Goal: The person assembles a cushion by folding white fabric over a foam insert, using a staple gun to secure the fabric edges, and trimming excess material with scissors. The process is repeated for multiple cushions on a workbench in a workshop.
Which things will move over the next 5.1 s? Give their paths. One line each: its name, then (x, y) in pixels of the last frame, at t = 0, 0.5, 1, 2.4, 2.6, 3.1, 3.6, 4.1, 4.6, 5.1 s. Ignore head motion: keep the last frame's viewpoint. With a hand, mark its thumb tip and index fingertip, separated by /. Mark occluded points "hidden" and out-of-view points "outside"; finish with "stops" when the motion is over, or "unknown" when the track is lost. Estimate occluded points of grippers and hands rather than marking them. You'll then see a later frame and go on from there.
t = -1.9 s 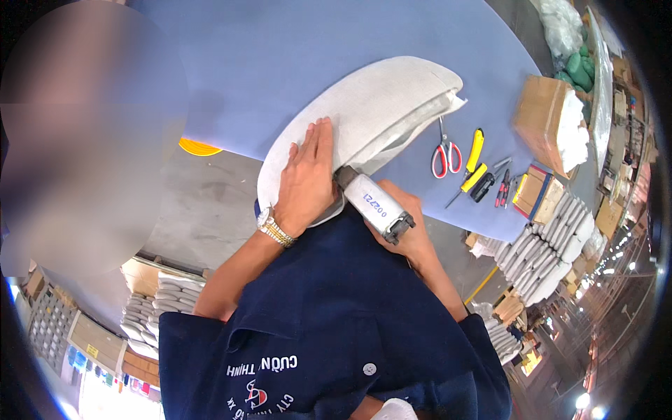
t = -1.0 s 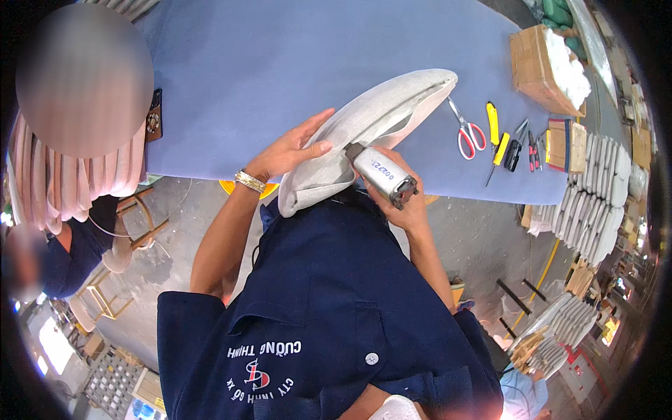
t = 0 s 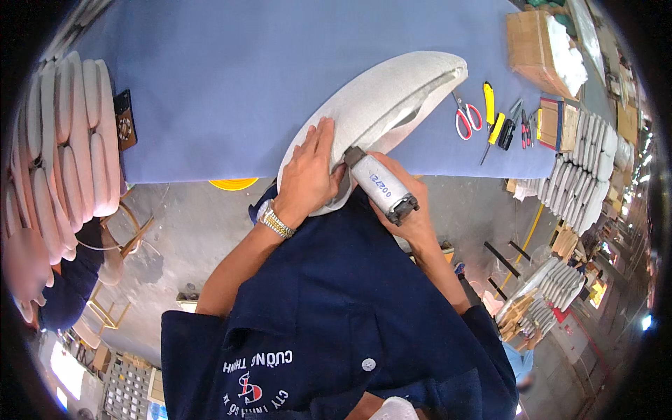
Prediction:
silver pneumatic staple gun: (381, 186) (379, 194) (379, 199) (365, 207) (366, 203) (365, 207) (361, 198) (359, 214) (357, 216) (340, 205)
left hand: (335, 166)/(327, 117) (338, 173)/(329, 122) (337, 173)/(330, 121) (327, 185)/(318, 129) (329, 184)/(320, 129) (327, 184)/(321, 130) (325, 184)/(307, 131) (320, 188)/(314, 139) (319, 188)/(316, 137) (303, 187)/(293, 132)
right hand: (369, 193)/(372, 153) (370, 200)/(372, 163) (369, 208)/(371, 169) (357, 214)/(359, 173) (356, 211)/(358, 172) (356, 214)/(356, 177) (351, 207)/(353, 170) (351, 223)/(354, 183) (347, 225)/(351, 184) (331, 218)/(331, 175)

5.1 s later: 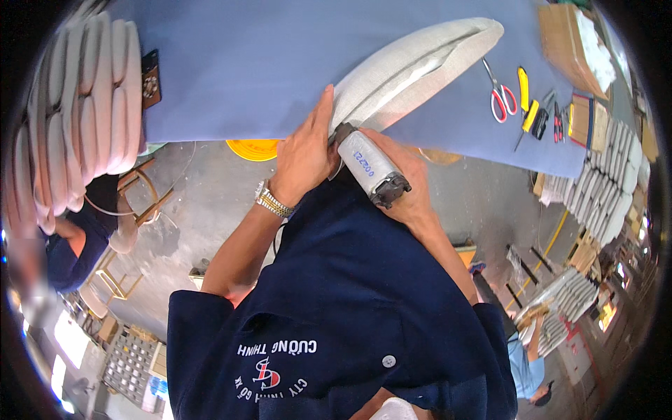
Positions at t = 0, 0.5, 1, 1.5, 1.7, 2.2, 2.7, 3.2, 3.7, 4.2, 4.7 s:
light grey fabric-covered cushion: (401, 82) (393, 72) (396, 67) (395, 69) (391, 69) (392, 72) (392, 75) (387, 79) (403, 83) (400, 87) (402, 78)
silver pneumatic staple gun: (372, 165) (388, 158) (381, 168) (379, 167) (379, 163) (376, 174) (378, 173) (380, 173) (464, 152) (458, 125) (458, 125)
left hand: (332, 148)/(326, 87) (345, 146)/(332, 90) (338, 147)/(328, 93) (343, 148)/(329, 95) (339, 153)/(320, 100) (335, 156)/(329, 108) (339, 151)/(320, 106) (342, 158)/(324, 112) (355, 161)/(336, 117) (388, 161)/(370, 119) (461, 93)/(443, 55)
right hand: (361, 178)/(365, 131) (377, 166)/(375, 126) (370, 176)/(370, 132) (369, 176)/(366, 132) (371, 173)/(367, 130) (368, 183)/(364, 138) (370, 179)/(368, 139) (370, 182)/(364, 142) (457, 167)/(457, 135) (461, 53)/(452, 49) (459, 54)/(441, 48)

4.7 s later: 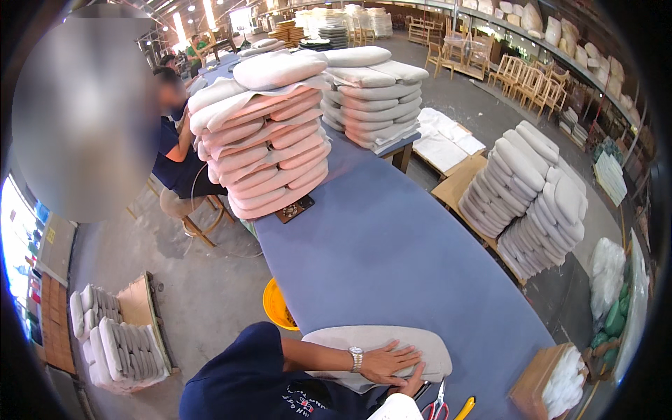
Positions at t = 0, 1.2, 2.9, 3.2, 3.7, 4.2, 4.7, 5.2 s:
light grey fabric-covered cushion: (380, 353) (393, 332) (390, 336) (389, 331) (389, 330) (397, 329) stops
silver pneumatic staple gun: (421, 391) hidden (399, 385) (419, 380) stops
yellow utility knife: (465, 408) (465, 408) (465, 408) (465, 407) (496, 373) (480, 314) (468, 307) (465, 302)
left hand: (403, 384)/(418, 358) (353, 353)/(358, 347) (410, 340)/(424, 327) (424, 289)/(430, 278) (437, 281)/(426, 275) (435, 278)/(428, 280) stops
right hand: (426, 362)/(423, 355) (370, 355)/(365, 333) (408, 371)/(415, 366) (448, 414)/(464, 413) (482, 372)/(490, 369) (467, 304)/(471, 297) (451, 298)/(457, 292) (446, 294)/(454, 287)

